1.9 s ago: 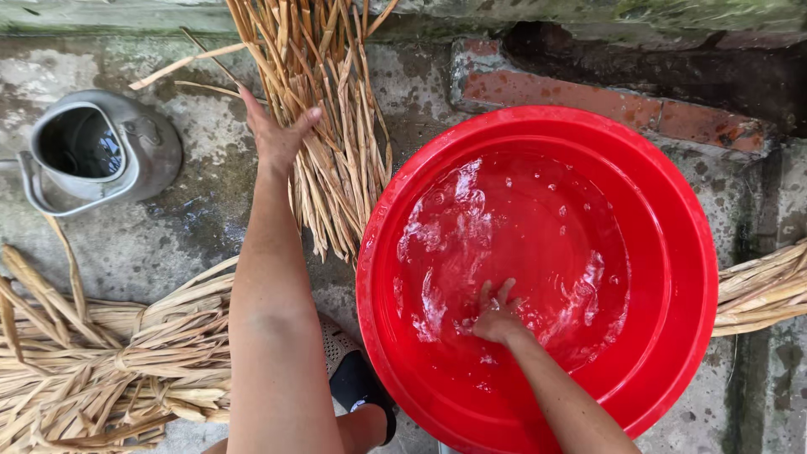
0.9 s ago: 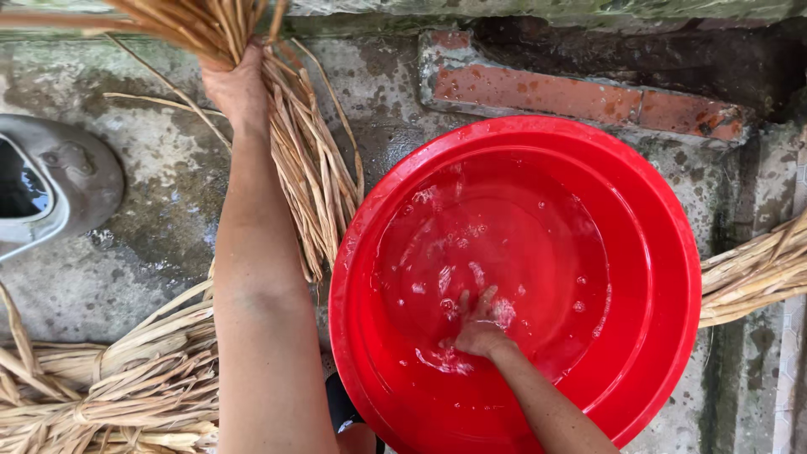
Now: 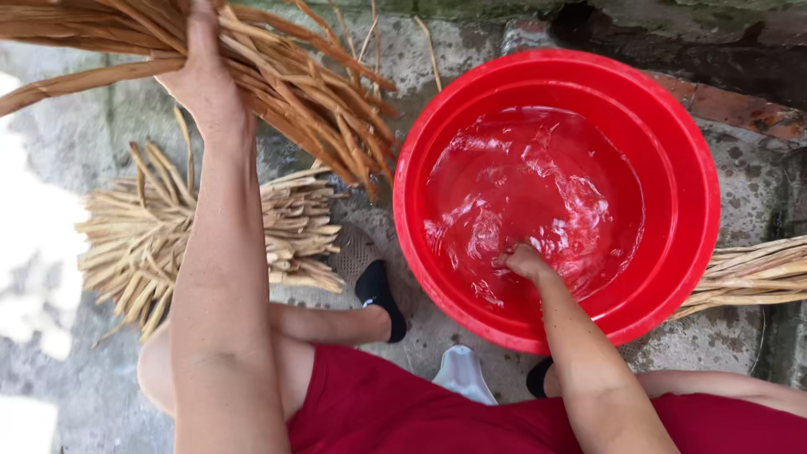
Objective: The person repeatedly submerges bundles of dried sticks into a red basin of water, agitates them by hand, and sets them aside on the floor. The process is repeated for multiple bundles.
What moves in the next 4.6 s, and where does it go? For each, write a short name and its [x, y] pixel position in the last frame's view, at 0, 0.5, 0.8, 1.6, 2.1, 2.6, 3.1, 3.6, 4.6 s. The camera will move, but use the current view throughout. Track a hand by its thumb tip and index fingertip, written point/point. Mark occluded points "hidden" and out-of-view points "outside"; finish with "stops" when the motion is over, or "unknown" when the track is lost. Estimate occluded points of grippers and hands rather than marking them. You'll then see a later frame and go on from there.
large bundle of dried stalks: [233, 63] [230, 226] [236, 237] [286, 221] stops
small bunch of dried stalks: hidden hidden hidden [297, 200] [300, 124] [479, 150] [447, 147] [504, 166] [495, 169]
left hand: [201, 14]/[181, 3] [201, 227]/[217, 244] [246, 214]/[271, 231] [294, 205]/[287, 210] [270, 120]/[290, 121] [495, 208]/[490, 193] [496, 209]/[489, 212] [496, 217]/[487, 213] [489, 224]/[483, 216]
right hand: [492, 257]/[493, 249] [494, 257]/[500, 243] [490, 257]/[495, 246] [495, 257]/[498, 246] [523, 228]/[522, 219] [663, 209]/[692, 199] [493, 224]/[494, 213] [541, 221]/[542, 221] [539, 225]/[536, 223]

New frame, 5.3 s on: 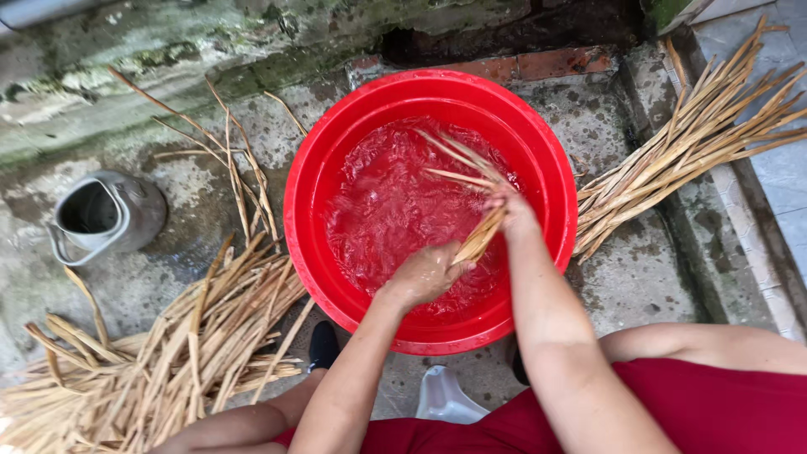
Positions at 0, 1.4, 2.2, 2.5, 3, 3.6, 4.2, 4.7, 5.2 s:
small bunch of dried stalks: [492, 208] [468, 222] [476, 226] [453, 171] [457, 190] [442, 190] [472, 213] [449, 174] [441, 196]
left hand: [474, 261]/[463, 251] [447, 261]/[422, 277] [461, 264]/[451, 264] [400, 209]/[402, 217] [428, 285]/[407, 254] [445, 265]/[425, 236] [441, 251]/[434, 258] [409, 251]/[404, 261] [368, 238]/[369, 244]
right hand: [495, 182]/[491, 173] [485, 184]/[482, 179] [485, 199]/[482, 191] [523, 189]/[489, 194] [454, 223]/[469, 222] [433, 216]/[427, 216] [475, 173]/[469, 166] [424, 187]/[415, 184] [532, 164]/[499, 164]

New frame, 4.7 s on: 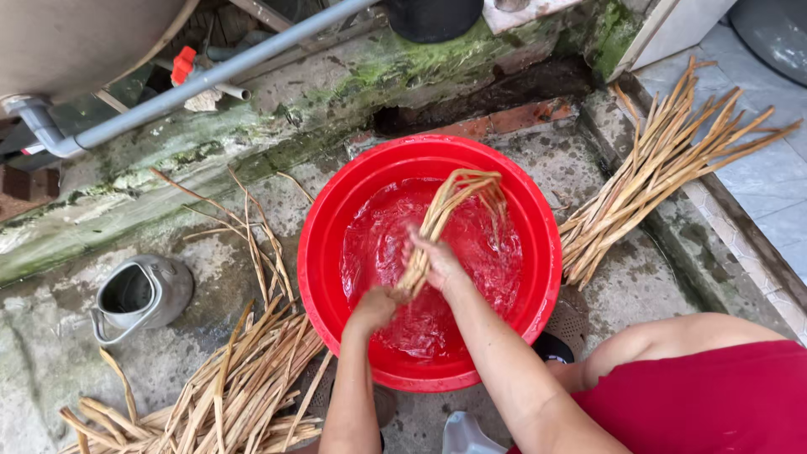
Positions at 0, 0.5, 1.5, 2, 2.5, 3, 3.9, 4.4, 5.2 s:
small bunch of dried stalks: [438, 217] [432, 236] [457, 278] [420, 256] [429, 250] [451, 254] [423, 250] [394, 208] [402, 226]
left hand: [410, 289]/[408, 300] [371, 278]/[372, 285] [387, 315]/[386, 313] [414, 254]/[389, 237] [421, 252]/[437, 266] [434, 283]/[442, 279] [438, 277]/[443, 293] [385, 186]/[381, 183] [408, 267]/[399, 270]
right hand: [417, 231]/[410, 230] [510, 200]/[482, 204] [455, 258]/[454, 259] [414, 241]/[413, 243] [415, 244]/[416, 240] [480, 203]/[469, 202] [422, 238]/[418, 241] [465, 200]/[437, 208] [431, 281]/[426, 277]

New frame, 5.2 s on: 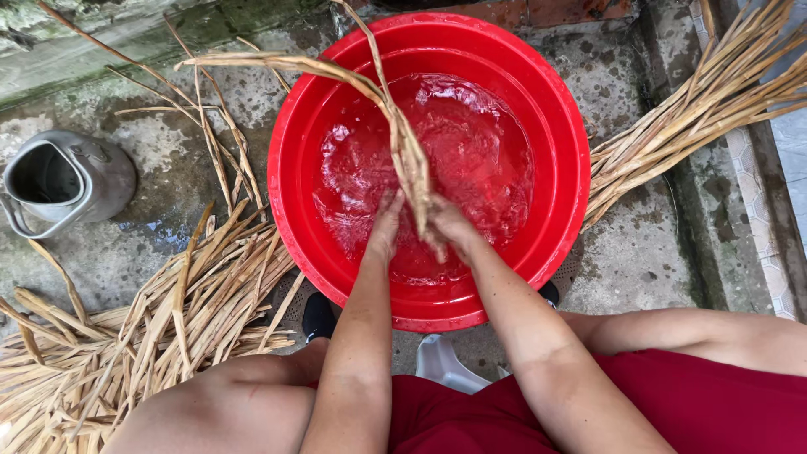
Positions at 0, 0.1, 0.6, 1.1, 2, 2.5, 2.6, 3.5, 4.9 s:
small bunch of dried stalks: [401, 139] [386, 135] [382, 140] [397, 137] [401, 131] [393, 135] [406, 152] [482, 153] [453, 174]
left hand: [403, 191]/[390, 191] [405, 191]/[392, 199] [411, 196]/[418, 208] [430, 252]/[429, 253] [425, 218]/[412, 222] [440, 231]/[442, 246] [465, 241]/[464, 249] [475, 242]/[471, 256] [377, 239]/[382, 239]
right hand: [428, 210]/[422, 204] [411, 216]/[404, 208] [406, 221]/[421, 196] [423, 260]/[425, 255] [448, 185]/[443, 192] [403, 218]/[402, 214] [417, 217]/[413, 217] [501, 140]/[481, 144] [522, 143]/[495, 143]

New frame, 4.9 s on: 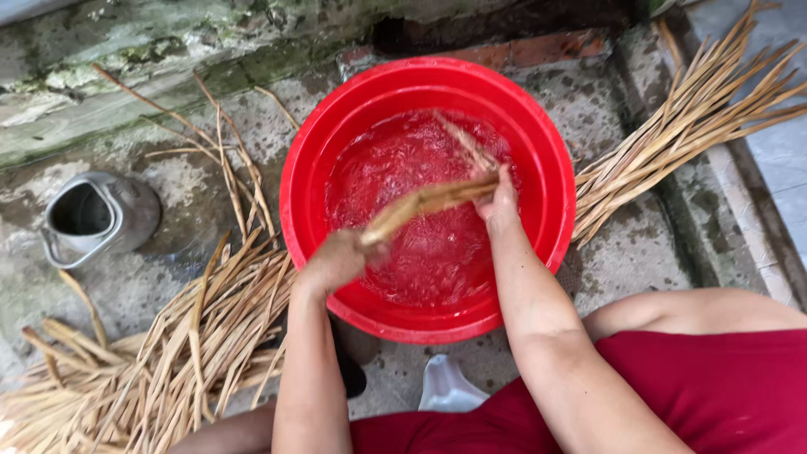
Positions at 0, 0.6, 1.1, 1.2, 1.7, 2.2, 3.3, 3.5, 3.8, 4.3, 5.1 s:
small bunch of dried stalks: [448, 193] [431, 181] [439, 177] [443, 179] [447, 205] [421, 174] outside [791, 154] [660, 162] hidden hidden
single bent dried stalk: hidden hidden hidden hidden hidden hidden hidden hidden hidden [584, 68] [576, 86]
left hand: [378, 251]/[383, 252] [403, 235]/[407, 247] [415, 254]/[411, 252] [411, 263]/[407, 259] [407, 249]/[405, 245] [431, 276]/[424, 285] [397, 163]/[403, 156] [391, 175]/[394, 170] [376, 187]/[379, 182] [306, 175]/[305, 165] [216, 188]/[208, 192]
right hand: [511, 164]/[487, 165] [403, 236]/[407, 231] [418, 220]/[415, 223] [412, 221]/[415, 221] [489, 162]/[474, 165] [397, 239]/[396, 246] outside outside [610, 187]/[614, 189] [578, 119]/[589, 105] [602, 178]/[617, 169]

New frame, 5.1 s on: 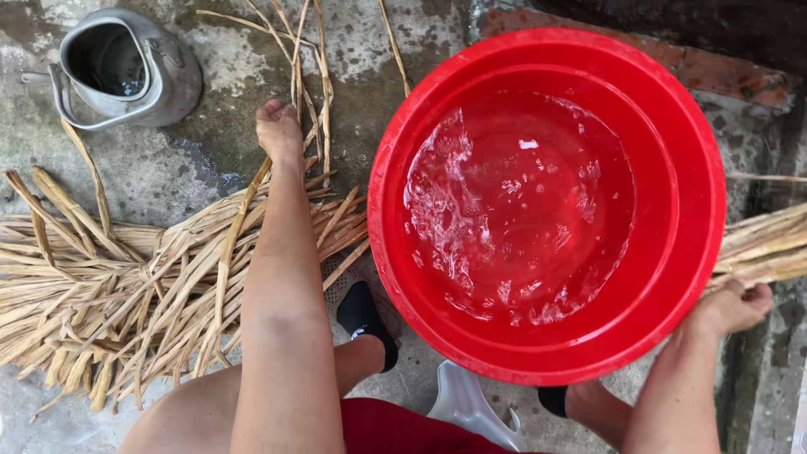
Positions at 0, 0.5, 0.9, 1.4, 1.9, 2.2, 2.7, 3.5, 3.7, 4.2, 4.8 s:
sparse bunch of thin dried stalks: [306, 69] [311, 55] [392, 52] [319, 47] [448, 9] [470, 119] [490, 97] [525, 158] [506, 169] [484, 189] [476, 185]
single bent dried stalk: [769, 178] [769, 178] [769, 178] [769, 178] [769, 178] [769, 178] [749, 185] hidden hidden hidden [631, 213]
left hand: [293, 103]/[280, 103] [340, 126]/[292, 105] [407, 106]/[394, 95] [342, 58]/[335, 57] [518, 99]/[505, 69] [492, 220]/[484, 216] [501, 198]/[488, 187] [554, 221]/[558, 209] [536, 231]/[544, 225] [507, 249]/[511, 245] [496, 251]/[492, 242]
right hand: [737, 269]/[759, 267] [725, 225]/[714, 238] [725, 225]/[712, 239] [722, 224]/[708, 236] [724, 229]/[703, 229] [720, 238]/[708, 228] [737, 213]/[740, 204] [551, 248]/[547, 233] [541, 250]/[532, 242] [521, 270]/[511, 269] [580, 251]/[576, 250]

